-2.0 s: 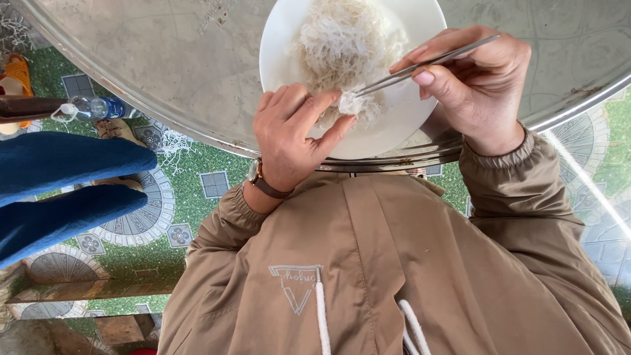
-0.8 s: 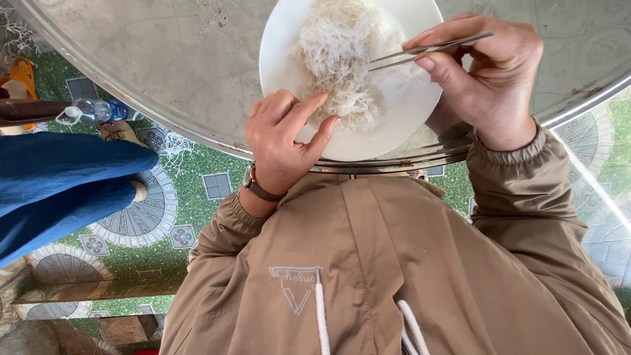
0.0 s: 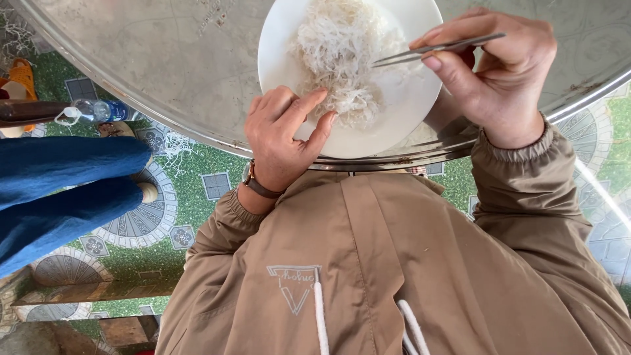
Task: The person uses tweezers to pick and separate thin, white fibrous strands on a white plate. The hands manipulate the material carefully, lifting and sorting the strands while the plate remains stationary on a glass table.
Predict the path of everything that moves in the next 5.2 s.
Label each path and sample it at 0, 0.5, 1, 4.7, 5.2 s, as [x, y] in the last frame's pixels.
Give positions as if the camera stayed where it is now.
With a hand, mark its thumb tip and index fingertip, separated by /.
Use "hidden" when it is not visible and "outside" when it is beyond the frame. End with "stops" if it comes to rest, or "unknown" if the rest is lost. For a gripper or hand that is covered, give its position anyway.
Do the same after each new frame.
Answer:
metal tweezers: [439, 48] [419, 73] [420, 74] outside [423, 49]
right hand: [421, 53]/[437, 56] [404, 77]/[411, 68] [405, 78]/[414, 69] outside [408, 54]/[417, 45]

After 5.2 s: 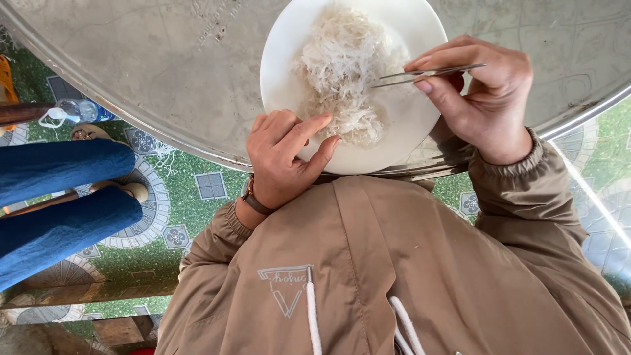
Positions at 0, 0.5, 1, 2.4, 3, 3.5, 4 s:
metal tweezers: [429, 74] [463, 76] [460, 79] [454, 77] [434, 88] [453, 84] [424, 97]
left hand: [335, 131]/[328, 120] [334, 133]/[330, 121] [332, 134]/[328, 123] [323, 128]/[319, 124] [330, 118]/[331, 124] [319, 125]/[317, 118] [350, 119]/[344, 97]
right hand: [413, 78]/[422, 69] [448, 76]/[457, 72] [444, 85]/[449, 82] [439, 83]/[449, 79] [423, 94]/[464, 105] [437, 90]/[445, 82] [412, 103]/[418, 93]

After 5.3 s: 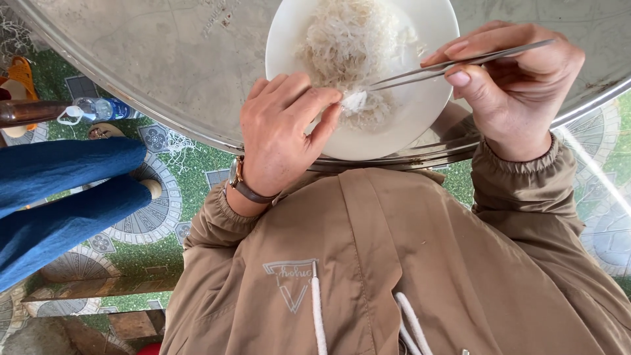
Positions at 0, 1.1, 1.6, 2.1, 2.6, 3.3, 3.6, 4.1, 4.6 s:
metal tweezers: [460, 64] [429, 83] [472, 45] [433, 54] [469, 58] [456, 61] [426, 69] [446, 56] [463, 61]
left hand: [334, 94]/[333, 102] [333, 106]/[331, 106] [329, 116]/[319, 100] [336, 110]/[324, 89] [327, 108]/[325, 100] stops
right hand: [450, 70]/[458, 75] [419, 90]/[423, 75] [458, 48]/[511, 82] [418, 60]/[444, 83] [464, 66]/[467, 72] [440, 71]/[445, 54] [409, 81]/[413, 64] [433, 68]/[449, 87] [449, 73]/[499, 88]

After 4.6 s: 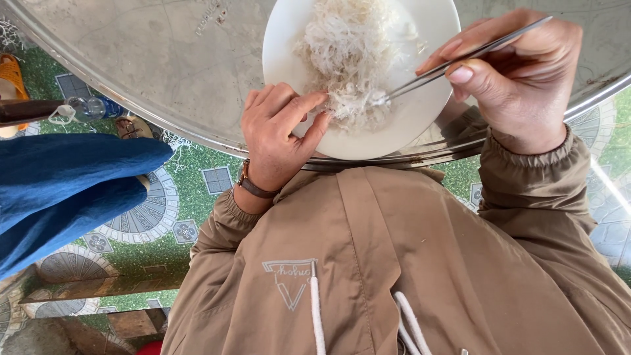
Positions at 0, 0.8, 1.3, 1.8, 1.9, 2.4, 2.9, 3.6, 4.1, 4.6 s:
metal tweezers: [466, 58] [421, 109] [404, 117] [467, 54] [460, 49] [452, 43] [470, 46] [449, 33] [458, 63] [456, 35]
small clump of white fibrous strands: [356, 105] [348, 107] [340, 99] [358, 101] [358, 101] [358, 100] [358, 99] [359, 96] [361, 98] [364, 83]
left hand: [325, 104]/[324, 102] [332, 126]/[321, 102] [333, 126]/[324, 101] [338, 114]/[323, 102] stops
right hand: [452, 70]/[503, 85] [405, 127]/[406, 107] [382, 131]/[376, 114] [447, 60]/[458, 48] [442, 56]/[453, 41] [440, 52]/[456, 62] [451, 63]/[459, 42] [441, 32]/[445, 29] [439, 81]/[441, 55] [437, 42]/[439, 34]

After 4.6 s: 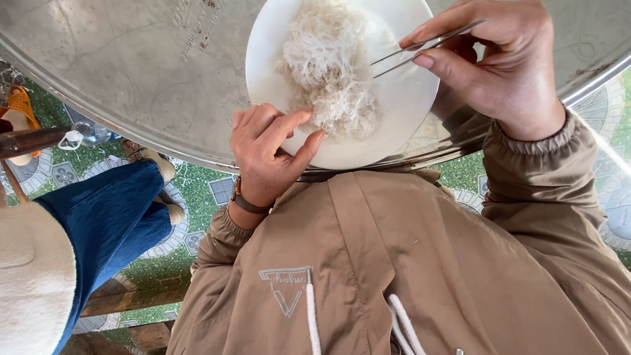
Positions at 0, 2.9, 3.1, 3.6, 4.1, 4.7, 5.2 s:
metal tweezers: [428, 45] outside [442, 1] outside outside outside outside
small clump of white fibrous strands: [345, 108] [345, 108] [345, 108] [345, 108] [345, 108] [343, 80] [344, 86]
left hand: [321, 126]/[311, 119] [304, 148]/[308, 128] [305, 148]/[308, 128] [308, 137]/[306, 110] [310, 98]/[296, 72] [314, 82]/[303, 70] [316, 86]/[304, 76]
right hand: [410, 53]/[412, 45] outside outside outside outside [412, 13]/outside [432, 11]/outside

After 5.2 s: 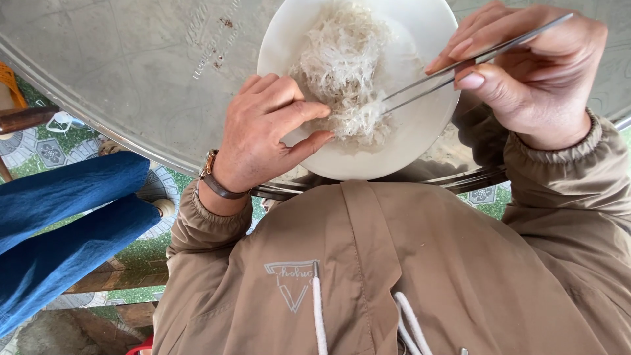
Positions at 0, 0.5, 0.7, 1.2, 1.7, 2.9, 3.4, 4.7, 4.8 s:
metal tweezers: [476, 60] [443, 51] [446, 55] [478, 72] [435, 60] [433, 62] [444, 66] [451, 63] [457, 69]
left hand: [334, 126]/[322, 114] [337, 130]/[325, 120] [336, 128]/[325, 121] [334, 123]/[324, 126] stops
right hand: [461, 75]/[465, 59] [457, 61]/[458, 49] [458, 64]/[457, 50] [456, 85]/[460, 66] [417, 72]/[423, 60] [418, 72]/[421, 60] [431, 75]/[483, 81] [432, 79]/[445, 84] [443, 85]/[473, 75]

